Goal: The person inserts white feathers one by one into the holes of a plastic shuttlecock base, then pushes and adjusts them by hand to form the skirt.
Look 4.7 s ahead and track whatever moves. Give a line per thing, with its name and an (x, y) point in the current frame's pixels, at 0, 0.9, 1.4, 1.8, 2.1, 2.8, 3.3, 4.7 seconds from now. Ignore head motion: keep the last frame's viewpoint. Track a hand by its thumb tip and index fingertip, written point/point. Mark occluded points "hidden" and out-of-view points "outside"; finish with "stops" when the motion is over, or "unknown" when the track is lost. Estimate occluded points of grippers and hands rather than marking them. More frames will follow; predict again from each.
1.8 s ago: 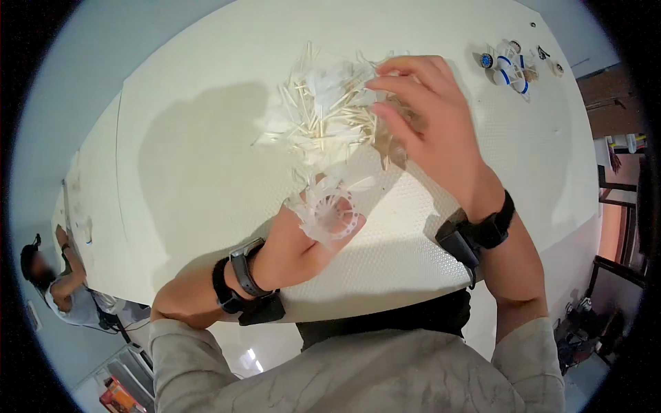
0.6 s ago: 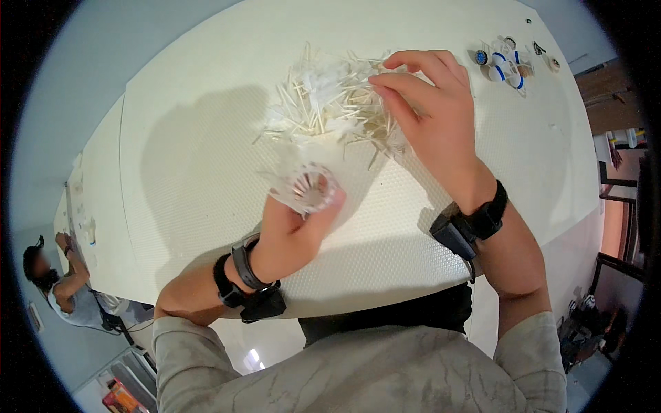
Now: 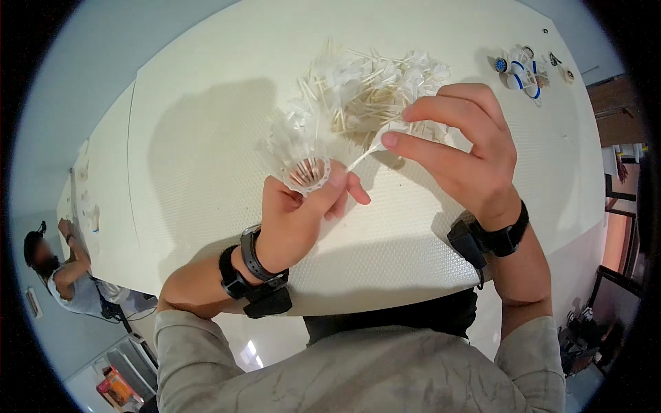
partly assembled shuttlecock with blue band: (304, 167) (336, 199) (344, 203) (348, 207) (350, 211) (349, 216) (347, 218) (358, 208)
white feather: (376, 146) (395, 159) (395, 166) (391, 169) (382, 176) (381, 183) (378, 186) (383, 191)
left hand: (338, 167)/(352, 185) (351, 203)/(356, 182) (361, 211)/(366, 183) (364, 219)/(367, 185) (365, 222)/(363, 185) (360, 225)/(375, 190) (360, 223)/(370, 189) (375, 221)/(364, 164)
right hand: (416, 147)/(396, 133) (410, 160)/(410, 154) (409, 166)/(414, 160) (406, 174)/(409, 169) (398, 179)/(407, 176) (394, 187)/(401, 182) (392, 192)/(400, 187) (386, 210)/(387, 184)

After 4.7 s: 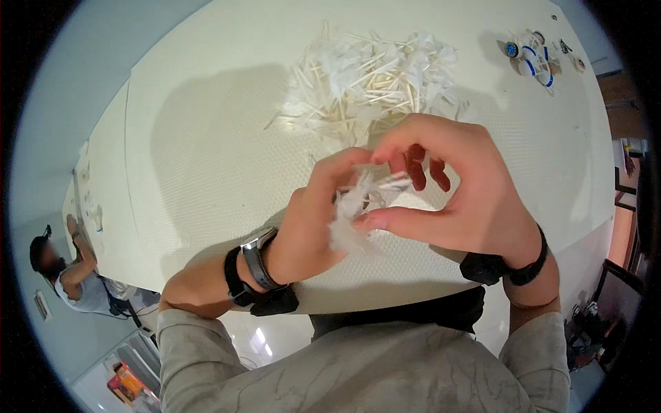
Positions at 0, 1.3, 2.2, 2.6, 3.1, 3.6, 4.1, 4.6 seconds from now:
partly assembled shuttlecock with blue band: (359, 204) (380, 225) (317, 181) (325, 183) (345, 191) (350, 191) stops
white feather: hidden hidden (429, 77) (415, 122) (402, 154) stops
left hand: (378, 217)/(365, 156) (371, 222)/(376, 181) (358, 195)/(353, 190) (359, 193)/(354, 173) (361, 212)/(362, 182) (360, 215)/(366, 193) (366, 218)/(371, 191) (369, 217)/(361, 192)
right hand: (389, 208)/(390, 180) (376, 223)/(373, 205) (425, 89)/(433, 94) (410, 128)/(410, 135) (400, 161)/(399, 158) (406, 169)/(402, 158) (408, 166)/(407, 158) (398, 164)/(408, 163)

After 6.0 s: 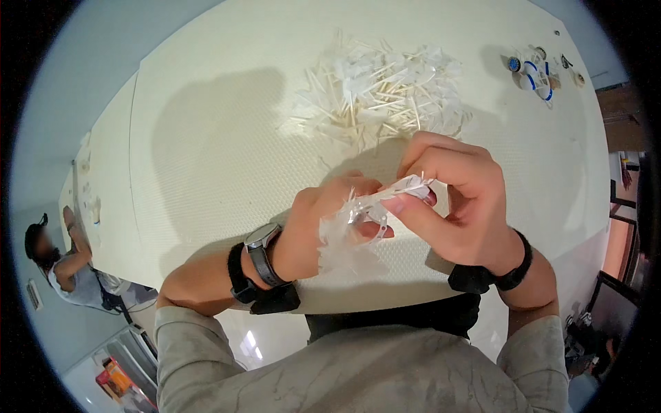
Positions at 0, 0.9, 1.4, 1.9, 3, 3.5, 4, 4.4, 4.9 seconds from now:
partly assembled shuttlecock with blue band: (356, 222) (359, 218) (360, 221) (359, 226) (367, 228) (379, 231) (390, 232) (380, 216) (359, 215)
white feather: (398, 190) (393, 190) (390, 193) (391, 198) (395, 201) (404, 216) (408, 210) (401, 196) (398, 183)
left hand: (379, 232)/(377, 192) (382, 231)/(376, 195) (373, 234)/(371, 205) (376, 238)/(374, 195) (383, 246)/(383, 185) (373, 226)/(375, 169) (365, 216)/(396, 180) (381, 229)/(381, 167) (373, 213)/(366, 158)
right hand: (393, 199)/(420, 201) (399, 198)/(408, 190) (394, 203)/(407, 197) (394, 209)/(406, 202) (397, 208)/(406, 205) (407, 224)/(393, 200) (407, 217)/(394, 197) (394, 206)/(391, 189) (411, 190)/(416, 185)

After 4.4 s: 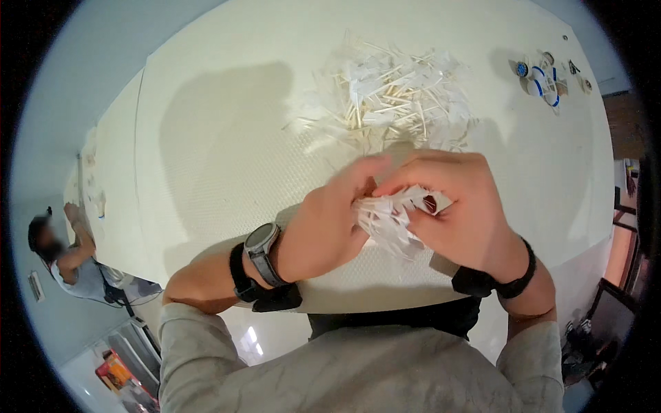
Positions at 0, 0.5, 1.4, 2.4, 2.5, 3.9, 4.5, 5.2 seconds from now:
partly assembled shuttlecock with blue band: (385, 217) (365, 215) (383, 228) (375, 233) (375, 232) (381, 234) (383, 236) (374, 235)
white feather: (407, 197) (404, 184) (411, 209) (403, 213) (404, 212) (400, 219) (406, 220) (404, 208)
left hand: (386, 229)/(388, 168) (379, 213)/(373, 158) (395, 230)/(387, 153) (397, 240)/(389, 153) (395, 241)/(389, 155) (398, 237)/(397, 155) (400, 238)/(400, 154) (396, 236)/(392, 152)
right hand: (400, 207)/(397, 190) (417, 192)/(422, 187) (403, 217)/(391, 197) (402, 221)/(398, 199) (404, 222)/(398, 200) (394, 221)/(398, 201) (394, 222)/(391, 199) (427, 218)/(417, 197)

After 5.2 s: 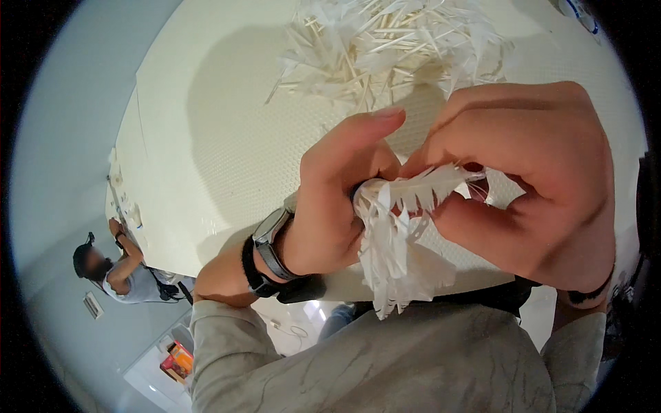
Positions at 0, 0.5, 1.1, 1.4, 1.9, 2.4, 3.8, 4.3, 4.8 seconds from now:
partly assembled shuttlecock with blue band: (388, 225) (400, 224) (409, 227) (413, 229) (417, 230) (421, 231) (406, 225) (400, 206) (414, 202)
white feather: (424, 187) (438, 193) (443, 207) (451, 206) (452, 205) (458, 209) (447, 199) (441, 175) (457, 198)
left hand: (423, 220)/(395, 107) (431, 218)/(412, 110) (436, 221)/(424, 111) (440, 224)/(430, 114) (441, 222)/(432, 114) (445, 225)/(439, 116) (432, 223)/(416, 125) (409, 193)/(383, 104) (402, 210)/(387, 138)
right hand: (461, 198)/(441, 169) (423, 203)/(414, 171) (432, 205)/(422, 172) (419, 215)/(424, 176) (418, 214)/(429, 174) (429, 220)/(425, 181) (486, 214)/(494, 184) (484, 198)/(467, 161) (463, 247)/(458, 173)

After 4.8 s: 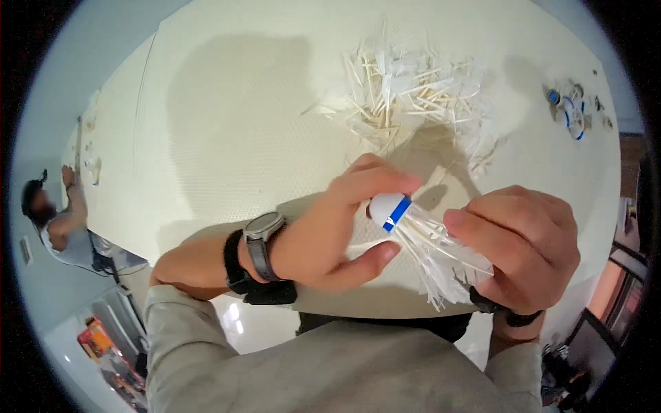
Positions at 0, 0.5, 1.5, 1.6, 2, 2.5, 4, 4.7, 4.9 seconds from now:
partly assembled shuttlecock with blue band: (418, 235) (430, 267) (433, 272) (433, 272) (432, 273) (436, 274) (434, 259) stops
white feather: (452, 237) (456, 269) (465, 276) (464, 276) (465, 277) (467, 283) (466, 254) stops
left hand: (395, 240)/(412, 186) (399, 256)/(427, 238) (397, 256)/(426, 239) (397, 258)/(429, 237) (400, 262)/(428, 236) (402, 267)/(435, 241) (393, 250)/(426, 222) (389, 248)/(428, 227) (398, 248)/(434, 225)
right hand: (452, 269)/(455, 222) (441, 265)/(441, 258) (436, 265)/(439, 247) (436, 265)/(442, 245) (434, 268)/(442, 238) (439, 277)/(436, 251) (481, 264)/(478, 244) (472, 273)/(476, 247) (474, 270)/(476, 244)

